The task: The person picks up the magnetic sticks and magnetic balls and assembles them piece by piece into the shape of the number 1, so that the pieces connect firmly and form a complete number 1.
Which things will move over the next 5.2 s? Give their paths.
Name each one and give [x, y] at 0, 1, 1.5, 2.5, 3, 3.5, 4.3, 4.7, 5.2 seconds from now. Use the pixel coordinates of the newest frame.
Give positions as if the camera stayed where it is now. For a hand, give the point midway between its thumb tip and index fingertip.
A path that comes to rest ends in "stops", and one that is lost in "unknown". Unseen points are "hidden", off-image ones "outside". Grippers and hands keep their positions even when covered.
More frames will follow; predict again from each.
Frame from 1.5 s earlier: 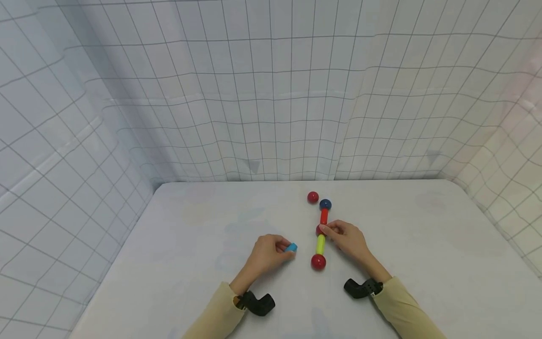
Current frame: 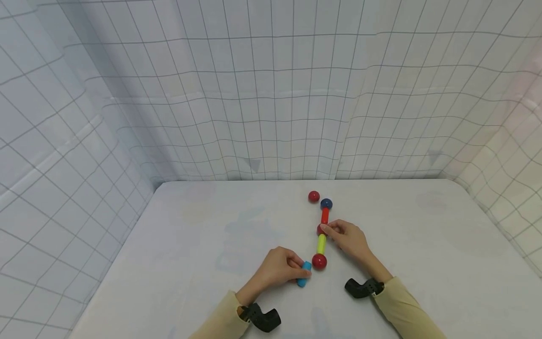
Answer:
light blue magnetic stick: [305, 274] [308, 278] [310, 279] [314, 280] [316, 281] stops
left hand: [298, 272] [302, 275] [303, 276] [308, 277] [310, 277] stops

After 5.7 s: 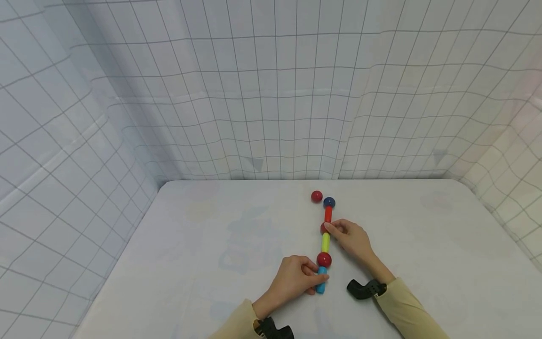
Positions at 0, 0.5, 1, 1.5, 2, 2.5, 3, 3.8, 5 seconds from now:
red magnetic ball: [317, 197] [317, 197] [317, 197] [317, 197] [317, 197] [317, 198] [314, 199] [305, 206] [297, 231]
left hand: [315, 275] [307, 263] [302, 237] [304, 205] [312, 198] [314, 199] [309, 202] [299, 205] [289, 229]

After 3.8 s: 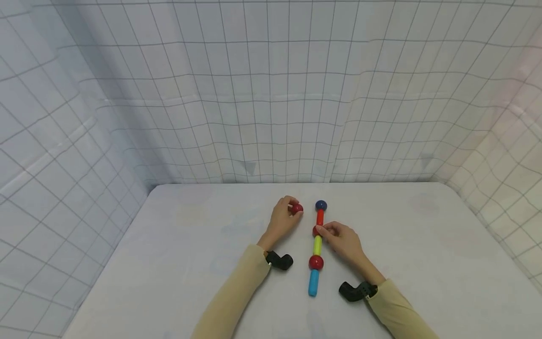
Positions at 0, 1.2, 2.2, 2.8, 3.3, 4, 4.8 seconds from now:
light blue magnetic stick: [313, 283] [312, 275] [312, 273] [311, 273] [312, 273] [314, 267] [316, 262]
red magnetic ball: [297, 209] [289, 234] [289, 235] [289, 234] [289, 235] [297, 249] [301, 261]
chain of magnetic balls with red and yellow sticks: [318, 234] [316, 229] [316, 227] [315, 226] [316, 226] [317, 222] [317, 219]
left hand: [291, 208] [282, 232] [281, 232] [279, 231] [280, 231] [289, 246] [293, 258]
right hand: [310, 230] [307, 224] [311, 233] [306, 268] [304, 272] [307, 266] [308, 260]

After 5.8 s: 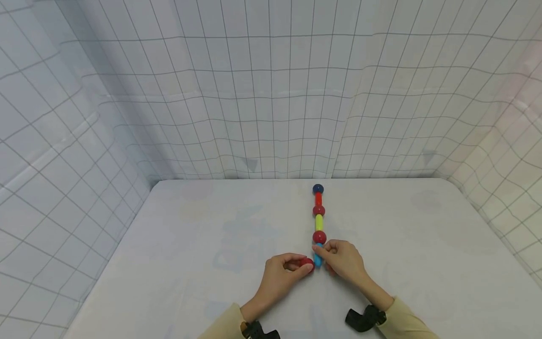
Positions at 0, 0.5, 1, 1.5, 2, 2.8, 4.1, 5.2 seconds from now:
red magnetic ball: [307, 266] [309, 268] [311, 270] [313, 271] [316, 272] stops
left hand: [301, 262] [302, 266] [304, 268] [306, 269] [310, 271] stops

